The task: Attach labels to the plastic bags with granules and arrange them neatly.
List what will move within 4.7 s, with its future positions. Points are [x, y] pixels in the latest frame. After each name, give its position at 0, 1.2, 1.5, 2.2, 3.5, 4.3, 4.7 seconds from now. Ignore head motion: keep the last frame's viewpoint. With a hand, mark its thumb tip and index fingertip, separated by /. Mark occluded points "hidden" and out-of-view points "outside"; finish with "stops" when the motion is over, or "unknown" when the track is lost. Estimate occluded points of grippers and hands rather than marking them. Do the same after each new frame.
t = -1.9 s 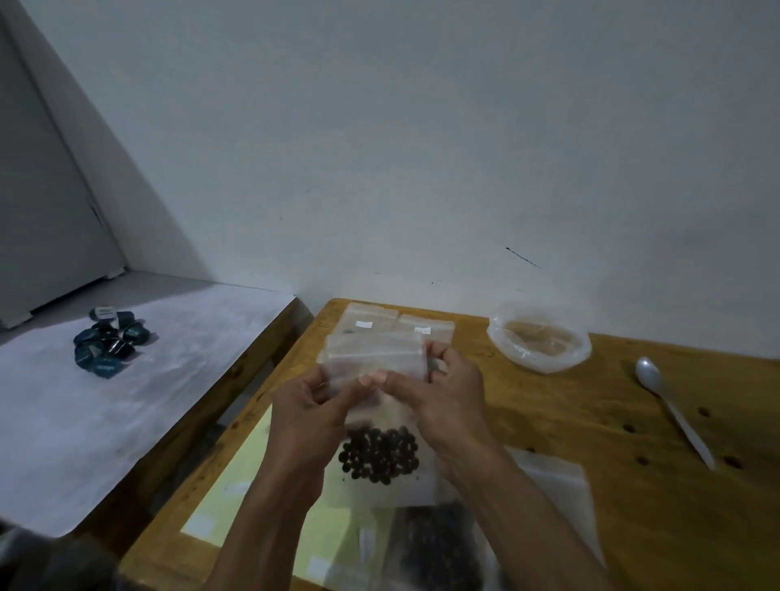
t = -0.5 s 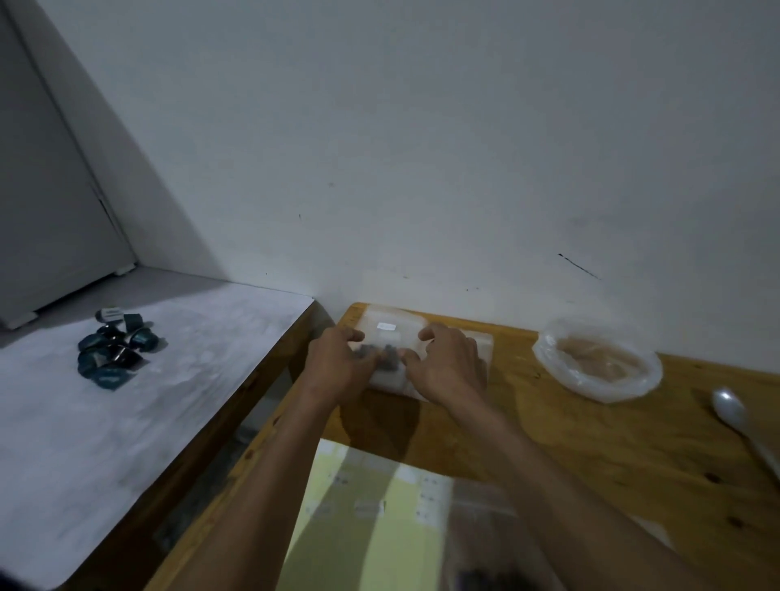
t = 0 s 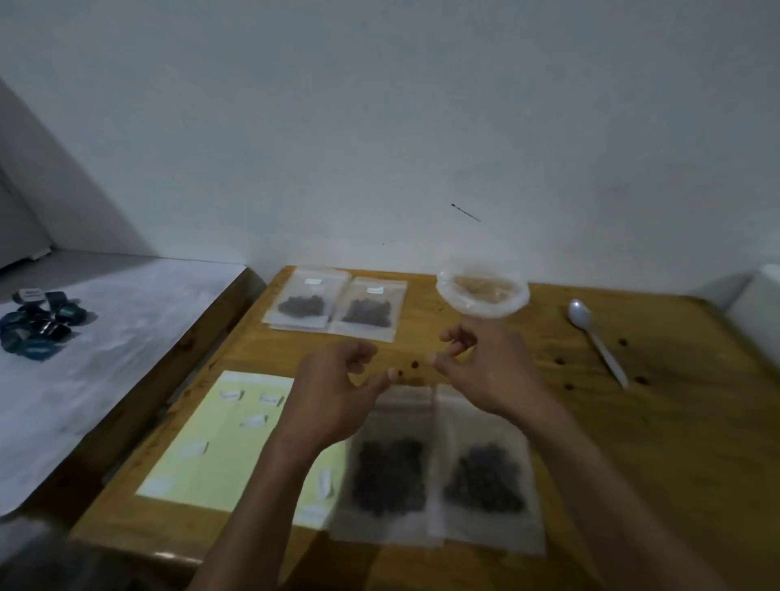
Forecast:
clear zip bag of black granules: [485, 469] [512, 474] [496, 452] [147, 436] [249, 422] [273, 394] [323, 315]
small white label: hidden [299, 418] [299, 418] hidden [241, 377] [277, 353] [327, 284]
left hand: [392, 364]/[372, 341] [481, 379]/[487, 384] [451, 356]/[458, 368] [123, 363]/[154, 374] [219, 348]/[255, 364] [271, 357]/[262, 341] [330, 333]/[289, 290]
right hand: [425, 347]/[436, 334] [516, 392]/[540, 363] [516, 359]/[500, 368] [296, 388]/[312, 405] [245, 370]/[259, 371] [281, 353]/[316, 305] [342, 308]/[369, 277]

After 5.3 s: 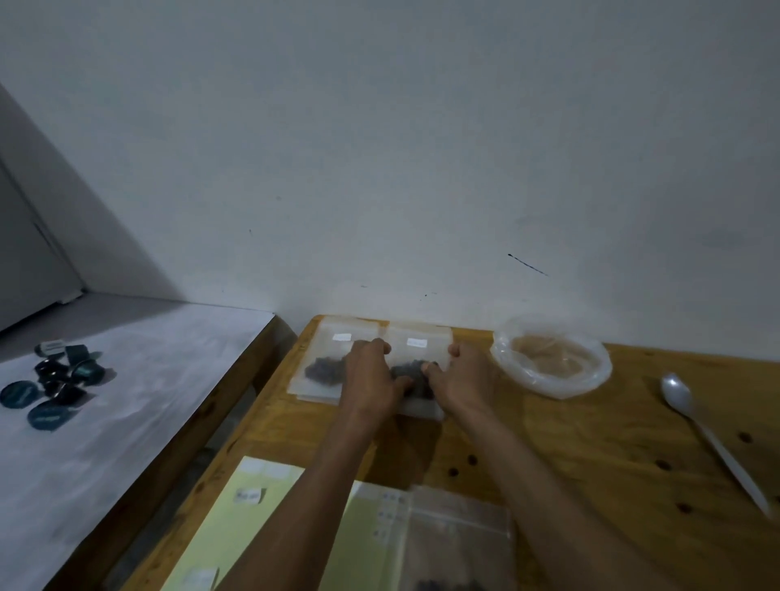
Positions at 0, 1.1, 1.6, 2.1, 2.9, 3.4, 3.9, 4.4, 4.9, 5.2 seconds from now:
clear zip bag of black granules: [457, 554] [444, 589] [464, 588] outside [118, 589] outside [146, 585] [381, 530] [424, 534] [425, 532]
small white label: [201, 579] [201, 579] [201, 579] [201, 579] hidden hidden [205, 521] [364, 483] [384, 472] [394, 466]
left hand: [410, 371]/[386, 340] [486, 579]/[441, 522] [449, 512]/[437, 485] [353, 569]/[372, 551] [21, 546]/[52, 560] outside/[40, 567] [60, 536]/[93, 550] [354, 458]/[379, 478] [427, 467]/[444, 482] [416, 460]/[430, 469]
right hand: [427, 358]/[453, 340] [483, 573]/[510, 476] [512, 531]/[538, 475] [403, 532]/[394, 536] [194, 565]/[225, 560] [198, 562]/[209, 581] [222, 511]/[217, 510] [377, 475]/[392, 445] [425, 463]/[444, 426] [419, 460]/[451, 415]

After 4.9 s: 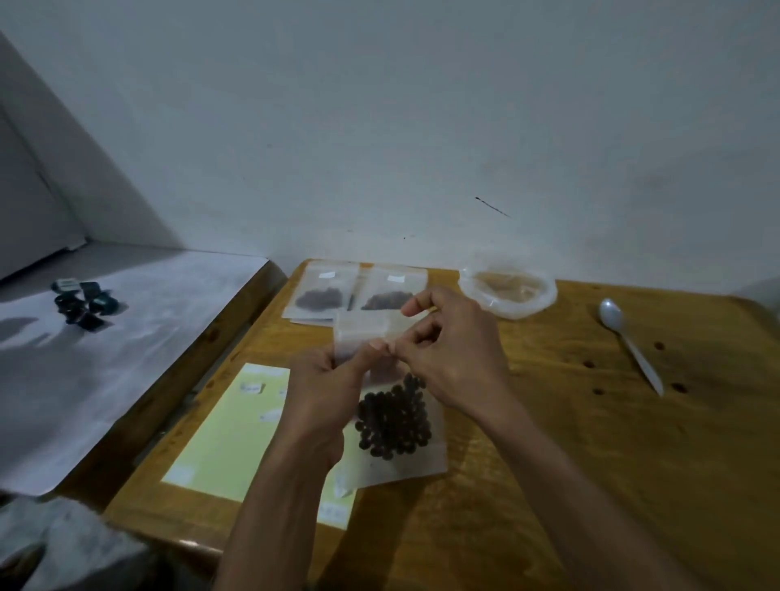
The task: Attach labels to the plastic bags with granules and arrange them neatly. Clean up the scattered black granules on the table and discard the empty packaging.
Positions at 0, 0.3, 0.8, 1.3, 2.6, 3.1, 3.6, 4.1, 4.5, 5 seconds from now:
clear zip bag of black granules: [390, 402] [390, 401] [392, 386] [379, 324] [359, 298] stops
small white label: [358, 345] [365, 342] [379, 336] [376, 281] [362, 276] stops
loose black granules: [427, 368] [427, 368] [427, 368] [427, 368] [427, 368] [427, 368] [427, 368] [427, 368] [427, 368] [448, 394]
left hand: [389, 340]/[402, 352] [381, 338]/[393, 347] [390, 330]/[393, 354] [372, 306]/[333, 282] [351, 287]/[334, 266] [358, 274]/[343, 257] [403, 320]/[390, 303] [387, 380]/[396, 384] [381, 379]/[389, 370] [385, 377]/[393, 376]
right hand: [388, 340]/[402, 311] [383, 336]/[409, 304] [391, 324]/[433, 284] [388, 301]/[402, 280] [358, 289]/[380, 280] [365, 282]/[384, 267] [430, 310]/[440, 297] [460, 388]/[454, 377] [392, 443]/[390, 421] [443, 386]/[430, 378]

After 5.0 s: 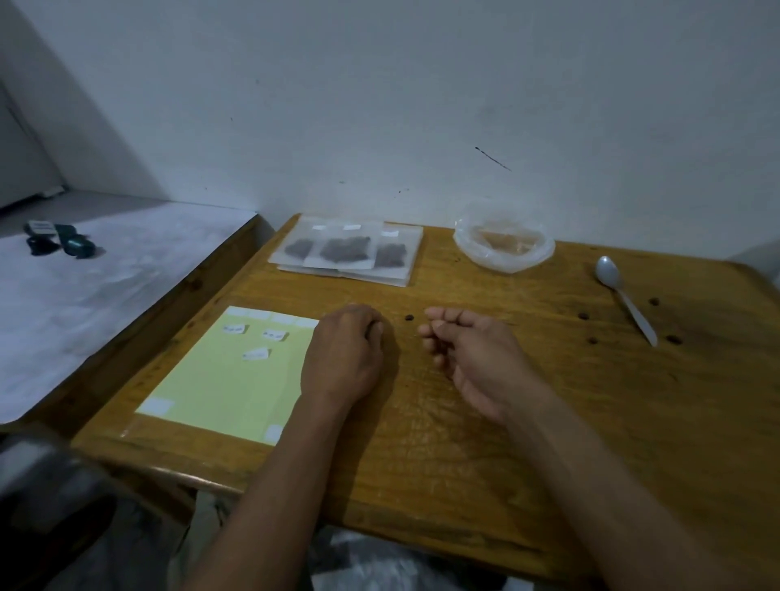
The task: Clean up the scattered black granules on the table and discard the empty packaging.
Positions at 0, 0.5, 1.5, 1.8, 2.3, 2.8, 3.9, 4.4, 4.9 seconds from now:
loose black granules: [439, 341] [416, 316] hidden hidden [521, 323] hidden [630, 344] hidden hidden
left hand: [374, 319]/[383, 319] [375, 321]/[384, 322] [376, 321]/[384, 319] [378, 322]/[386, 321] [463, 316]/[454, 312] [472, 317]/[466, 317] [532, 320]/[518, 311] stops
right hand: [434, 325]/[421, 317] [406, 307]/[408, 303] [421, 297]/[425, 299] [426, 297]/[437, 312] [509, 313]/[508, 323] [495, 325]/[500, 335] [605, 321]/[606, 335] [591, 297]/[592, 309] [585, 306]/[587, 317]

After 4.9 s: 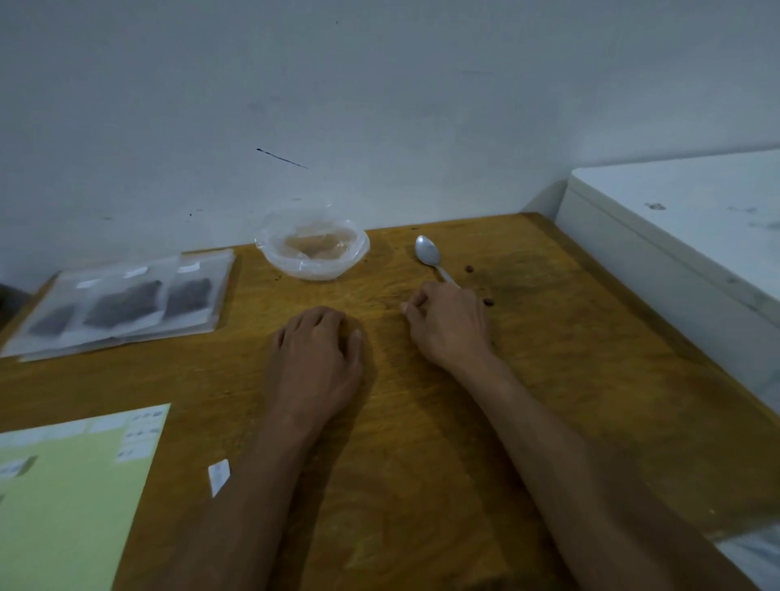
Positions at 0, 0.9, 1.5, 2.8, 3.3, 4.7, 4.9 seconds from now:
loose black granules: hidden hidden [517, 294] [523, 262] hidden hidden hidden
left hand: [358, 329]/[346, 314] [437, 311]/[418, 292] [435, 314]/[415, 292] [439, 316]/[418, 294] [442, 318]/[419, 295] outside outside
right hand: [403, 296]/[410, 306] [483, 288]/[487, 292] [514, 278]/[508, 278] [516, 257]/[522, 259] [512, 252]/[502, 265] outside outside

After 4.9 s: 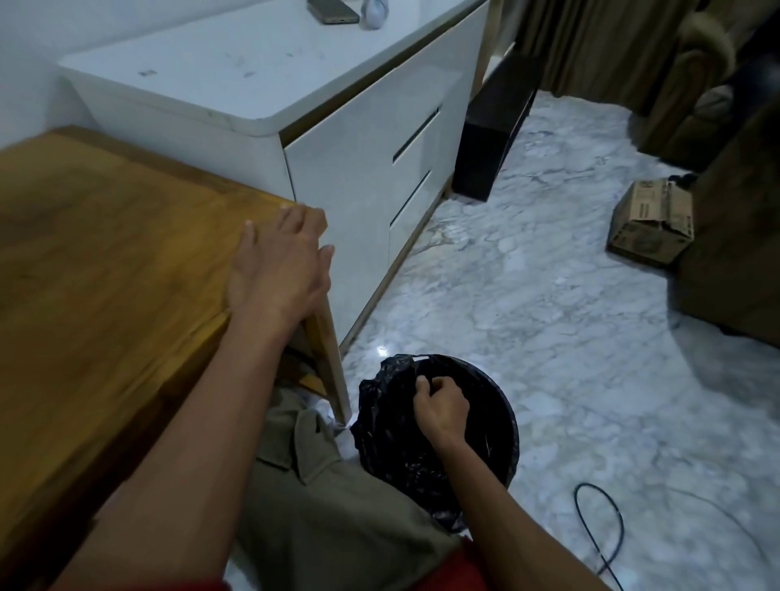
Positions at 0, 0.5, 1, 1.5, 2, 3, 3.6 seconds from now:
empty clear plastic bag with rolled rim: outside outside outside outside outside [321, 195] [448, 389]
left hand: [327, 240]/[318, 209] [326, 243]/[317, 206] [241, 220]/[220, 189] outside outside [290, 237]/[246, 179] [433, 421]/[409, 360]
right hand: [422, 374]/[428, 386] [409, 367]/[442, 363] [285, 234]/[312, 206] outside outside [336, 233]/[374, 165] [472, 387]/[491, 380]

